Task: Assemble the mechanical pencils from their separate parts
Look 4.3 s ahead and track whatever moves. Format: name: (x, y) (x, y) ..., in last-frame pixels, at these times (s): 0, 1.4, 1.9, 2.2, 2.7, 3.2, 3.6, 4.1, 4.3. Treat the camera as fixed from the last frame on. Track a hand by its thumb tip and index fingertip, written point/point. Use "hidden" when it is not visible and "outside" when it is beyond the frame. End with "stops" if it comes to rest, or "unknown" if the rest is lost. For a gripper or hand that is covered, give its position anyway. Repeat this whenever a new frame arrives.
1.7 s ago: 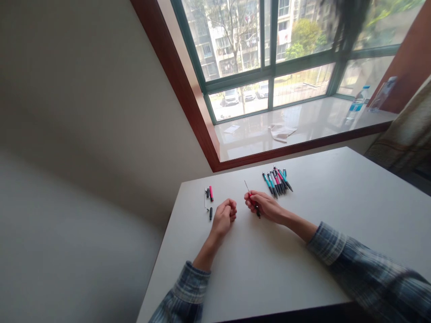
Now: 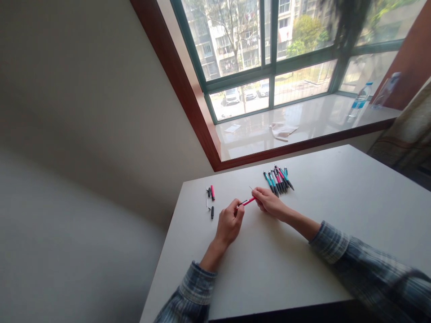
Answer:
pink pen barrel with black clip: (246, 203) (207, 199) (220, 213) (230, 220) (232, 222) (221, 215) (219, 212) (218, 207) (217, 216)
thin white pen refill: (253, 190) (252, 196) (249, 201) stops
left hand: (242, 205)/(242, 214) (203, 211)/(201, 203) (217, 224)/(219, 216) (217, 224)/(216, 218) (226, 223)/(227, 217) (222, 218)/(219, 222) (221, 212)/(218, 206) (216, 210)/(210, 210) (209, 215)/(206, 225)
right hand: (249, 192)/(257, 198) (244, 203)/(247, 205) (240, 210)/(244, 210) (240, 210)/(244, 209) (240, 211)/(243, 211) (240, 212)/(245, 212) (240, 213)/(245, 213) (241, 211)/(245, 211) (239, 210)/(243, 210)

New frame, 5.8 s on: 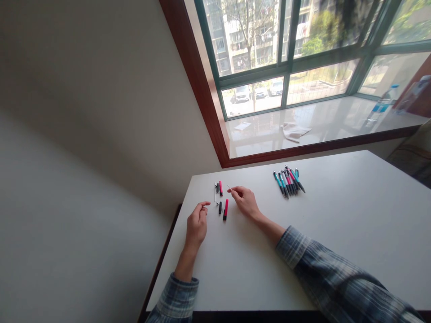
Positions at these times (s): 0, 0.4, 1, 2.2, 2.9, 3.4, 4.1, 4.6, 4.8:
thin white pen refill: (232, 193) (234, 190) (232, 193) (226, 198) (213, 210) (216, 212) stops
left hand: (203, 211)/(210, 205) (201, 211)/(206, 200) (213, 208)/(211, 198) (230, 209)/(227, 202) (209, 215)/(210, 212) (215, 218)/(215, 214) (214, 216)/(214, 214) (209, 211)/(214, 206) (210, 209)/(215, 204)
right hand: (233, 192)/(227, 193) (231, 195)/(231, 190) (230, 196)/(231, 194) (228, 198)/(230, 198) (231, 205)/(228, 205) (230, 209)/(225, 210) (227, 213)/(223, 214) stops

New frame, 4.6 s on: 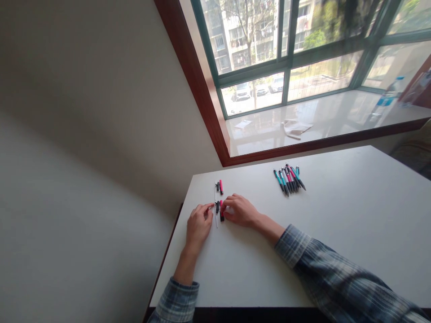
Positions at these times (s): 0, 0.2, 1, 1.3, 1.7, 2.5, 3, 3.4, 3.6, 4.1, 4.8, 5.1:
left hand: (210, 210)/(215, 205) (210, 208)/(215, 203) (212, 194)/(215, 191) (215, 193)/(215, 191) (214, 192)/(216, 189) (213, 208)/(215, 205) (216, 209)/(217, 211) (215, 213)/(217, 208) (210, 214)/(217, 201) (216, 209)/(220, 189) (216, 209)/(220, 191) (207, 208)/(208, 191)

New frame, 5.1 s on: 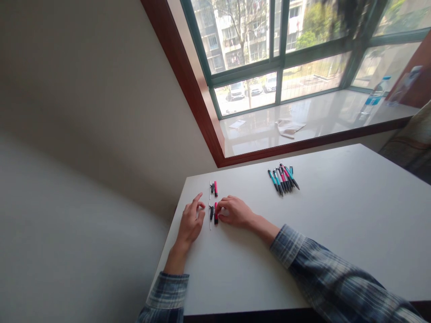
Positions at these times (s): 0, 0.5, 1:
left hand: (202, 210)/(203, 193) (204, 210)/(205, 192) (219, 199)/(219, 186)
right hand: (222, 216)/(218, 215) (221, 218)/(217, 216) (258, 180)/(255, 181)

